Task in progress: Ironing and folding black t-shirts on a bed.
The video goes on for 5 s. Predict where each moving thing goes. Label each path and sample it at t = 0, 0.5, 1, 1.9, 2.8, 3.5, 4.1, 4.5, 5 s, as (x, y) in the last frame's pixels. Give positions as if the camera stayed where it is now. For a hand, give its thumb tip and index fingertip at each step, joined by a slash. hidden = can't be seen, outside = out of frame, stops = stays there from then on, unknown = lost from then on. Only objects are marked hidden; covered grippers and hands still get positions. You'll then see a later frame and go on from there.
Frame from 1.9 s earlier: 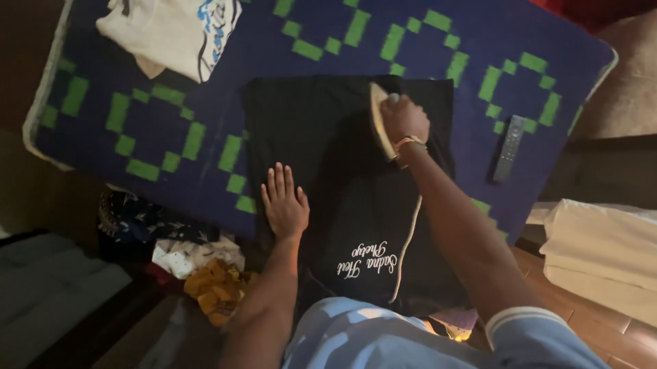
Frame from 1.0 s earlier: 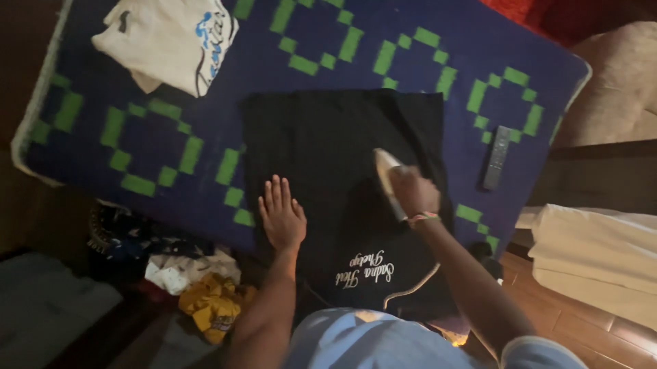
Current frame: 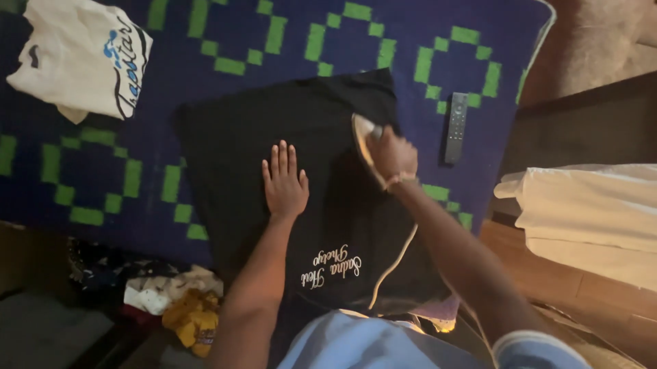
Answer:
corded clothes iron: (374, 150) (349, 160) (330, 95) (300, 97) (364, 101) (414, 184) (376, 115) (375, 185) (344, 98)
left hand: (303, 171)/(291, 147) (302, 172)/(287, 146) (305, 163)/(291, 136) (237, 118)/(228, 94) (215, 128)/(211, 107) (211, 123)/(208, 103) (314, 150)/(306, 125) stops
right hand: (368, 135)/(384, 141) (342, 158)/(356, 155) (320, 78)/(337, 81) (287, 80)/(306, 78) (358, 83)/(375, 92) (406, 174)/(429, 181) (371, 98)/(386, 103) (364, 189)/(377, 180) (337, 90)/(353, 94)

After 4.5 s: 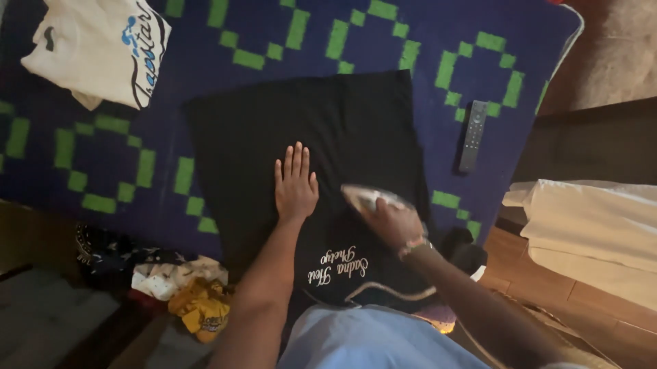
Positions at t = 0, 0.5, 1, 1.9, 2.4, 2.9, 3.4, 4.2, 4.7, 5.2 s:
corded clothes iron: (376, 208) (349, 117) (383, 206) (378, 266) (357, 183) (307, 191) (309, 177) (364, 241) (374, 149) (374, 282)
left hand: (313, 173)/(304, 148) (314, 172)/(307, 146) (302, 185)/(296, 162) (302, 178)/(294, 155) (269, 203)/(251, 182) (267, 209)/(247, 188) (260, 200)/(242, 178) (264, 217)/(247, 195) (260, 202)/(243, 179) (305, 225)/(296, 200)
right hand: (365, 212)/(379, 203) (342, 109)/(359, 113) (378, 206)/(391, 207) (365, 274)/(379, 269) (349, 175)/(367, 178) (301, 190)/(318, 184) (303, 163)/(320, 165) (355, 238)/(378, 242) (366, 137)/(387, 135) (366, 276)/(384, 276)

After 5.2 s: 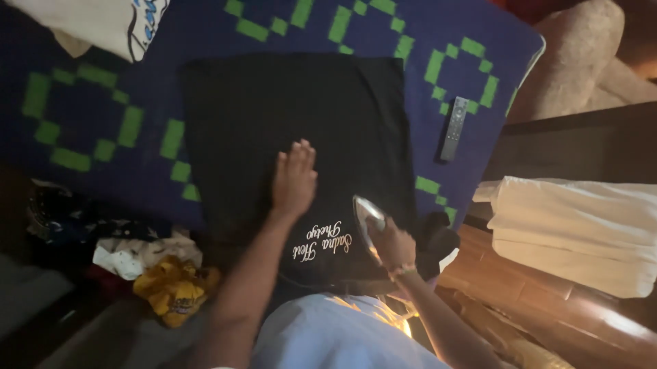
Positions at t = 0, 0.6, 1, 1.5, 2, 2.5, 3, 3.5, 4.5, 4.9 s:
corded clothes iron: (374, 228) (393, 88) (359, 168) (397, 196) (315, 152) (265, 110) (249, 98) (311, 79) (362, 108) (364, 118)
left hand: (314, 172)/(309, 147) (326, 171)/(316, 144) (324, 167)/(315, 140) (321, 162)/(312, 137) (258, 165)/(238, 143) (253, 151)/(230, 129) (250, 144)/(229, 122) (246, 149)/(223, 126) (243, 143)/(219, 119) (231, 143)/(209, 120)
right hand: (368, 221)/(383, 224) (391, 68)/(403, 78) (356, 162)/(365, 172) (394, 182)/(408, 191) (304, 153)/(319, 149) (254, 113)/(262, 106) (242, 88)/(260, 81) (299, 64)/(313, 63) (357, 93)/(374, 103) (361, 100)/(375, 108)

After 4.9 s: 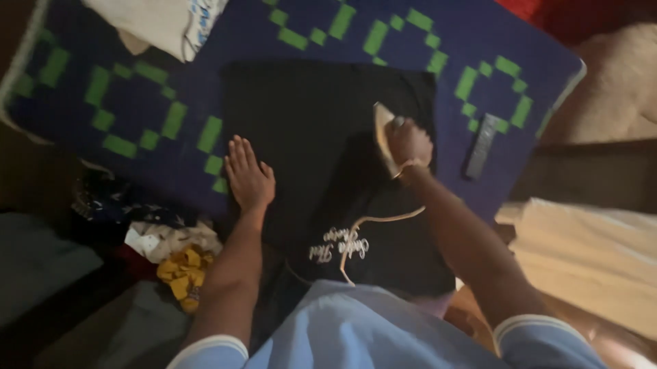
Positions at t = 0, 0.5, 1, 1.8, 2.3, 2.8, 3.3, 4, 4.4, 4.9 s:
corded clothes iron: (392, 139) (367, 229) (384, 124) (401, 201) (366, 229) (318, 188) (264, 142) (269, 97) (326, 118) (412, 160)
left hand: (263, 160)/(243, 138) (317, 172)/(309, 146) (313, 165)/(303, 139) (308, 164)/(298, 137) (302, 162)/(293, 136) (248, 178)/(232, 156) (243, 176)/(223, 153) (258, 156)/(242, 131) (246, 163)/(227, 140) (245, 163)/(225, 140)
right hand: (390, 123)/(404, 130) (361, 221)/(376, 227) (381, 109)/(395, 118) (398, 187)/(412, 197) (362, 221)/(374, 226) (306, 182)/(320, 182) (252, 136)/(272, 133) (256, 79)/(278, 81) (320, 102)/(335, 108) (413, 144)/(430, 155)

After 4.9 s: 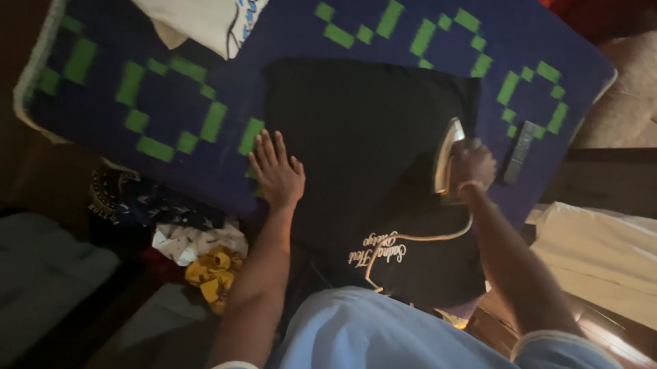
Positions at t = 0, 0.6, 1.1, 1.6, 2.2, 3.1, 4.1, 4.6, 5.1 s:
corded clothes iron: (453, 160) (386, 154) (388, 88) (421, 221) (444, 116) (444, 257) (400, 252) (413, 185) (412, 129)
left hand: (291, 155)/(275, 132) (318, 134)/(314, 108) (321, 128)/(317, 101) (314, 132)/(309, 105) (313, 135)/(310, 108) (334, 154)/(322, 129) (333, 184)/(325, 160) (332, 153)/(320, 128) (332, 144)/(316, 120)
right hand: (456, 143)/(470, 155) (383, 146)/(399, 152) (384, 73)/(400, 75) (415, 215)/(429, 218) (448, 95)/(456, 107) (442, 251)/(454, 255) (386, 250)/(400, 255) (410, 174)/(423, 180) (412, 116)/(427, 122)

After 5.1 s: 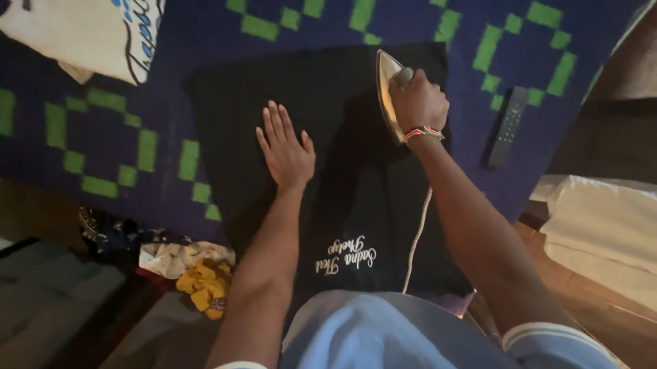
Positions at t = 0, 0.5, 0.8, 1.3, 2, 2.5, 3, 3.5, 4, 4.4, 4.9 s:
corded clothes iron: (396, 96) (361, 127) (393, 200) (432, 102) (407, 233) (447, 241) (574, 162) (540, 186) (542, 220) stops
black t-shirt with white lettering: (328, 176) (328, 176) (328, 176) (328, 176) (328, 176) (328, 176) (328, 176) (328, 176) (353, 196) (335, 202) (331, 213)
left hand: (303, 131)/(278, 106) (300, 132)/(276, 106) (299, 128)/(273, 101) (296, 122)/(270, 95) (315, 172)/(296, 147) (318, 184)/(302, 161) (317, 181)/(302, 156) (320, 194)/(307, 167) (241, 196)/(213, 197) (215, 199)/(218, 209) (214, 201)/(218, 199)
right hand: (393, 81)/(415, 85) (353, 124)/(370, 123) (379, 204)/(397, 202) (427, 82)/(446, 88) (390, 214)/(395, 206) (437, 215)/(440, 215) (528, 157)/(542, 152) (501, 174)/(519, 169) (437, 198)/(466, 193) (394, 187)/(396, 178) (402, 242)/(395, 231)

